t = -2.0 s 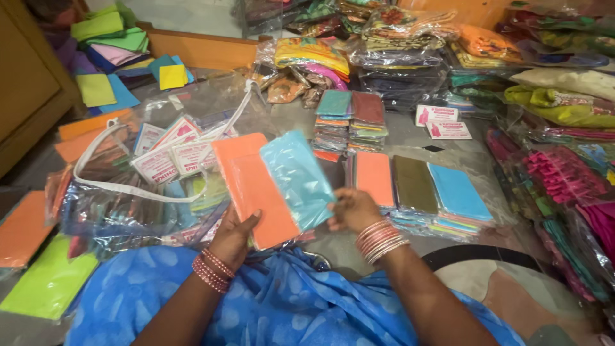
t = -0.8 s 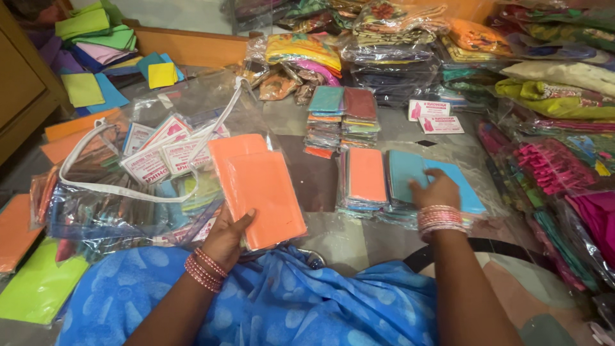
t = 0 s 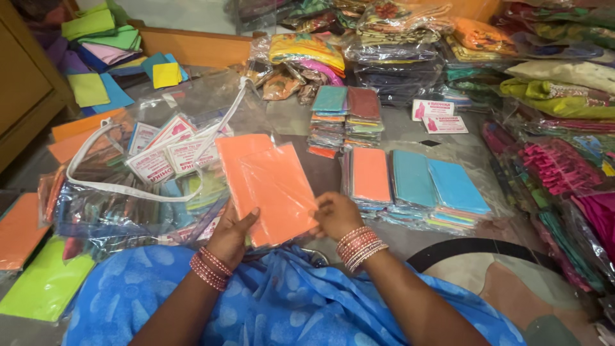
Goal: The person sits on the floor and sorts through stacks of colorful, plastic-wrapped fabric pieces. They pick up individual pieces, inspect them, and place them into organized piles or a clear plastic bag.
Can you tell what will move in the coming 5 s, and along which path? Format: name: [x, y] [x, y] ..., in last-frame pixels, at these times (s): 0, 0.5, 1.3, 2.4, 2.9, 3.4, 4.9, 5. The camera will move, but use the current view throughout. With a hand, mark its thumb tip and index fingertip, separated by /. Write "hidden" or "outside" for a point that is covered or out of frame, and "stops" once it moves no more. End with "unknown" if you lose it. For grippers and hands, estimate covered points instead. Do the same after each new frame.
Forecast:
orange fabric packet: [275, 194] [487, 143] [460, 184] [454, 184] stops
orange fabric packet: [240, 150] [260, 181] [262, 184] [264, 184] [275, 192] [281, 193] [441, 126] [474, 139]
lime green fabric packet: hidden hidden hidden hidden [241, 194] [243, 185] [235, 176] [236, 175]
left hand: [257, 209]/[250, 182] [255, 209]/[254, 186] [256, 209]/[253, 186] [260, 211]/[258, 187] [253, 205]/[259, 190] [261, 211]/[267, 197] [250, 197]/[258, 191] [250, 195]/[259, 192]
right hand: [313, 212]/[316, 205] [499, 175]/[500, 170] [481, 204]/[486, 201] [359, 182]/[347, 173] [301, 223]/[300, 213] [301, 213]/[310, 207] [462, 156]/[460, 145] [487, 165]/[487, 153]

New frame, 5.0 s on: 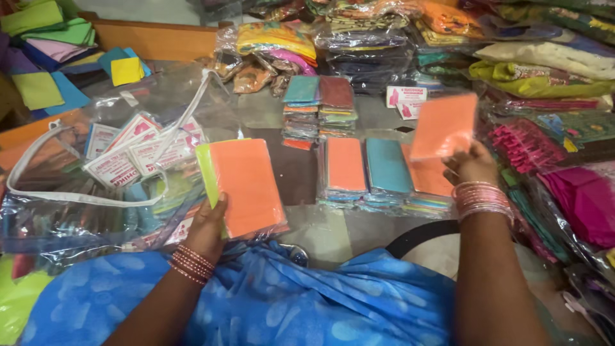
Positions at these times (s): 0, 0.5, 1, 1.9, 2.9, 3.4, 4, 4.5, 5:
orange fabric packet: [444, 127] [441, 170] [429, 167] [433, 181] [433, 181] hidden hidden hidden hidden
orange fabric packet: [247, 186] [246, 188] [246, 186] [267, 174] [444, 138] [428, 176] stops
lime green fabric packet: [207, 176] [203, 177] [204, 177] [233, 169] [262, 183] [260, 183] [261, 183] [259, 190] [408, 122]
left hand: [223, 195]/[232, 192] [220, 197]/[230, 186] [222, 197]/[232, 191] [250, 202]/[253, 181] [252, 211]/[254, 189] [244, 206]/[247, 186] [236, 198]/[245, 182] [244, 201]/[253, 188] [224, 186]/[239, 177]
right hand: [457, 151]/[457, 140] [457, 187]/[465, 183] [451, 165]/[472, 160] [289, 205]/[296, 188] [460, 167]/[460, 161] [453, 189]/[461, 192] [300, 199]/[301, 190] [285, 212]/[290, 196] [437, 155]/[436, 147]

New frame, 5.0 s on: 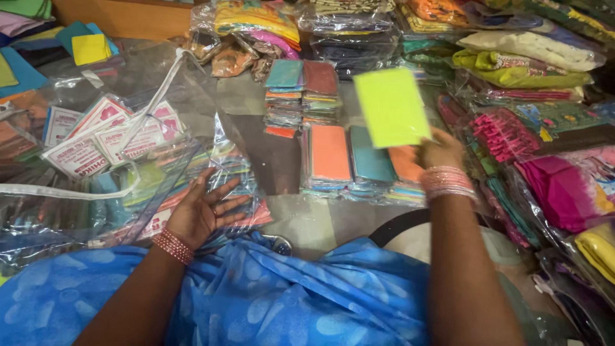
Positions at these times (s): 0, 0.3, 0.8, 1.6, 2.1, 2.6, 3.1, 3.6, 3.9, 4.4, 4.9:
lime green fabric packet: [392, 108] [410, 151] [403, 148] [424, 155] stops
brown fabric packet: hidden hidden hidden hidden hidden hidden hidden hidden hidden [166, 136] [159, 160]
peach fabric packet: hidden hidden hidden hidden hidden hidden hidden hidden hidden [144, 113] [124, 127]
orange fabric packet: hidden hidden hidden hidden hidden hidden hidden hidden hidden [128, 125] [110, 127]
left hand: [201, 177]/[217, 167] [197, 177]/[218, 167] [198, 173]/[222, 166] [192, 171]/[215, 157] [114, 156]/[114, 145] [171, 182]/[149, 157] [140, 149]/[149, 152] [164, 162]/[162, 157] [160, 165]/[161, 161] [153, 147]/[108, 139] [149, 130]/[131, 138]
right hand: [420, 142]/[420, 133] [434, 171]/[445, 165] [387, 160]/[425, 137] [398, 132]/[443, 115] [264, 100]/[265, 73] [154, 152]/[151, 139] [171, 156]/[192, 145] [186, 156]/[187, 154] [198, 160]/[207, 144] [196, 166]/[196, 140] [180, 178]/[183, 140]

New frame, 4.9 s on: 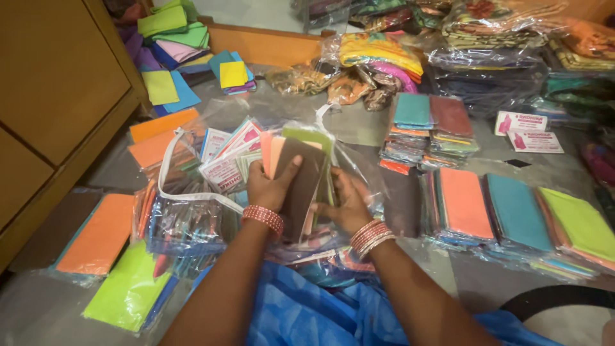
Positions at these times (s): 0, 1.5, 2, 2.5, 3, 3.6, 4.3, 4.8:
brown fabric packet: [299, 187] [400, 235] [395, 232] [389, 229] [396, 222] [467, 187] [474, 202] [474, 202]
peach fabric packet: [277, 154] hidden hidden hidden [366, 210] [389, 228] stops
olive green fabric packet: [312, 141] [448, 211] [443, 215] [434, 214] [433, 205] [429, 212] [424, 205] [427, 202]
orange fabric packet: [266, 152] [372, 198] [368, 207] [361, 205] [358, 201] stops
left hand: [300, 161]/[278, 163] [373, 192]/[390, 199] [405, 252]/[394, 221] [394, 250]/[386, 227] [388, 247]/[381, 226] [393, 243]/[385, 216] [386, 241]/[378, 213] [391, 246]/[382, 218]
right hand: [313, 207]/[320, 171] [435, 245]/[442, 218] [424, 241]/[435, 233] [403, 255]/[423, 256] [419, 241]/[424, 242] [492, 215]/[489, 212] [491, 214]/[511, 208] [402, 251]/[425, 236]

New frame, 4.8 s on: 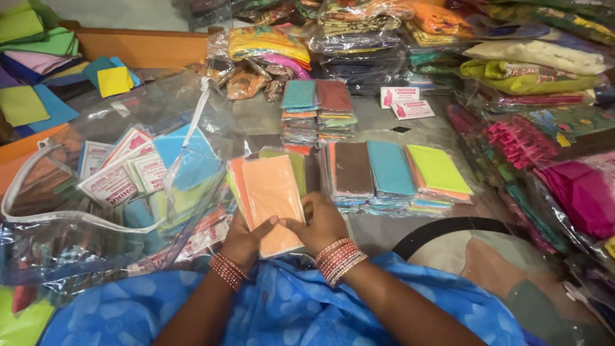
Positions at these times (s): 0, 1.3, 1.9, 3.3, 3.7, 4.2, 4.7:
peach fabric packet: [275, 204] [393, 166] [385, 163] stops
olive green fabric packet: [296, 173] [289, 196] [286, 199] [347, 161] [352, 167] stops
dark brown fabric packet: hidden [321, 207] hidden [291, 186] [294, 183] [391, 154] [396, 166]
orange fabric packet: [237, 185] [254, 186] [252, 187] [254, 187] [256, 187] [277, 193] [276, 188]
right hand: [280, 221]/[301, 204] [405, 183]/[416, 174] [297, 217]/[306, 213] [341, 178]/[347, 170] [301, 196]/[312, 196] [411, 158]/[411, 154] [318, 185]/[323, 184]

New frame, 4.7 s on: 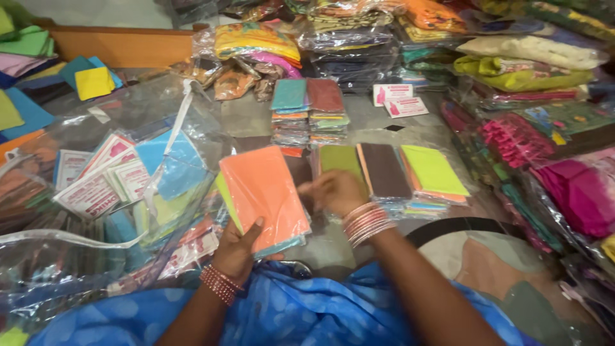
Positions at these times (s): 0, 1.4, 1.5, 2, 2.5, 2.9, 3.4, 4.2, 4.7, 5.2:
orange fabric packet: [264, 197] [431, 173] [429, 173] [427, 164] [436, 171] [436, 171] [436, 171] [436, 171] hidden hidden
teal fabric packet: [283, 245] [261, 208] [262, 207] [267, 206] [269, 202] [286, 176] [342, 172] [332, 177] stops
lime green fabric packet: [226, 197] [237, 192] [237, 191] [240, 192] [233, 191] [246, 200] [264, 200] [365, 138] [428, 171] [430, 173]
left hand: [262, 219]/[264, 205] [265, 221]/[264, 204] [265, 220]/[264, 205] [264, 216]/[266, 203] [256, 214]/[263, 199] [250, 212]/[258, 201] [262, 216]/[264, 198] [317, 175]/[323, 162] [410, 142]/[401, 146] [424, 150]/[417, 152]
right hand: [309, 189]/[314, 188] [439, 175]/[454, 173] [425, 174]/[449, 175] [411, 170]/[445, 155] [288, 223]/[297, 208] [305, 196]/[314, 185] [357, 183]/[364, 167] [402, 148]/[403, 141] [454, 179]/[459, 181] [445, 181]/[451, 173]

